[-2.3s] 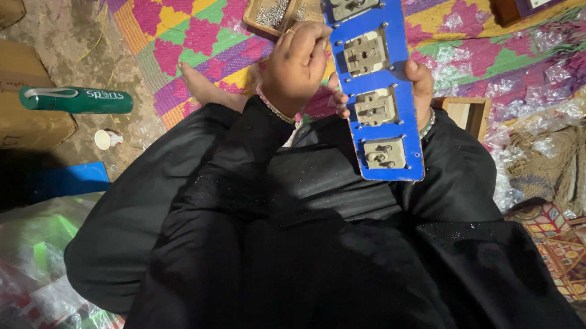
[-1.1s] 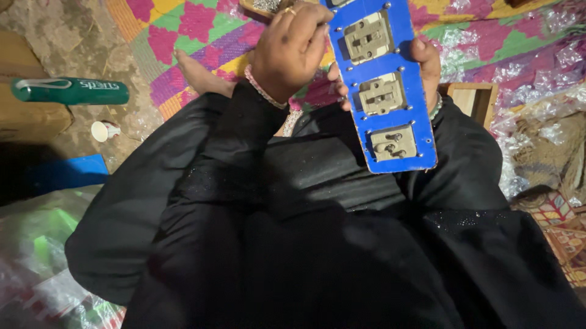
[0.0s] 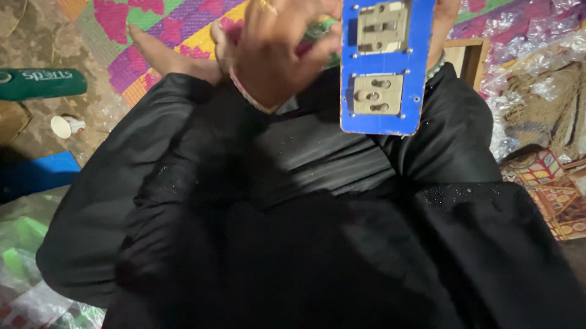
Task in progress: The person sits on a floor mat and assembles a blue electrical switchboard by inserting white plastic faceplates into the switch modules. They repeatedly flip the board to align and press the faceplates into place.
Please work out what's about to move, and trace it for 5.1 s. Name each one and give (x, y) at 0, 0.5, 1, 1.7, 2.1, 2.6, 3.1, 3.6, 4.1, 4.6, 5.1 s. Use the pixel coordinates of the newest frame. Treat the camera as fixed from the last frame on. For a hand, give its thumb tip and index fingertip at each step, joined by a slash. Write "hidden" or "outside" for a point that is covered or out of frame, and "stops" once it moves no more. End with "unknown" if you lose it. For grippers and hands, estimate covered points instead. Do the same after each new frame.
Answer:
blue switchboard panel: hidden (395, 36) (396, 36) (397, 35) (390, 27) (378, 29) (370, 33) (363, 38) (358, 42) (355, 52) (353, 60)
left hand: (330, 45)/(320, 28) (355, 97)/(344, 55) (358, 86)/(346, 42) (361, 66)/(350, 21) (357, 55)/(339, 13) (343, 33)/outside (335, 18)/outside outside outside unknown

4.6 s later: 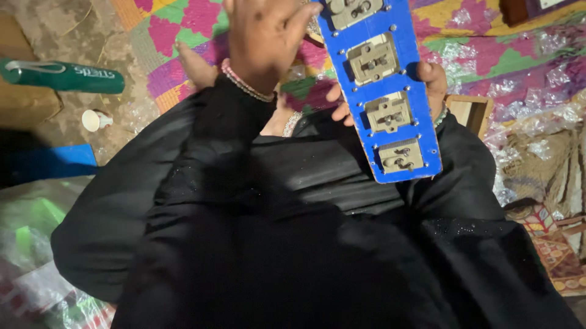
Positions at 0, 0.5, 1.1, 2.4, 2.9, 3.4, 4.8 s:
blue switchboard panel: (371, 89) (368, 96) (325, 45) (269, 69) (221, 72) (208, 67) (287, 100)
long wooden switchboard box: (468, 115) (468, 115) (468, 115) (468, 115) (557, 28) (302, 92) (289, 126)

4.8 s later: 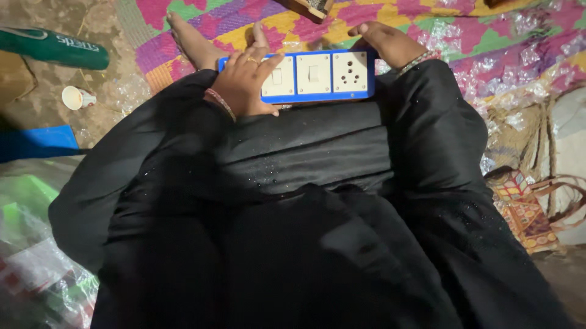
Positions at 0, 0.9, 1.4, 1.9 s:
blue switchboard panel: (297, 76) (297, 74) outside outside
long wooden switchboard box: (298, 104) (284, 30) outside outside
left hand: (276, 112)/(280, 54) (281, 97)/(286, 49) (254, 23)/outside outside
right hand: (366, 28)/(355, 33) (370, 41)/(361, 29) (377, 18)/outside (352, 52)/(351, 14)

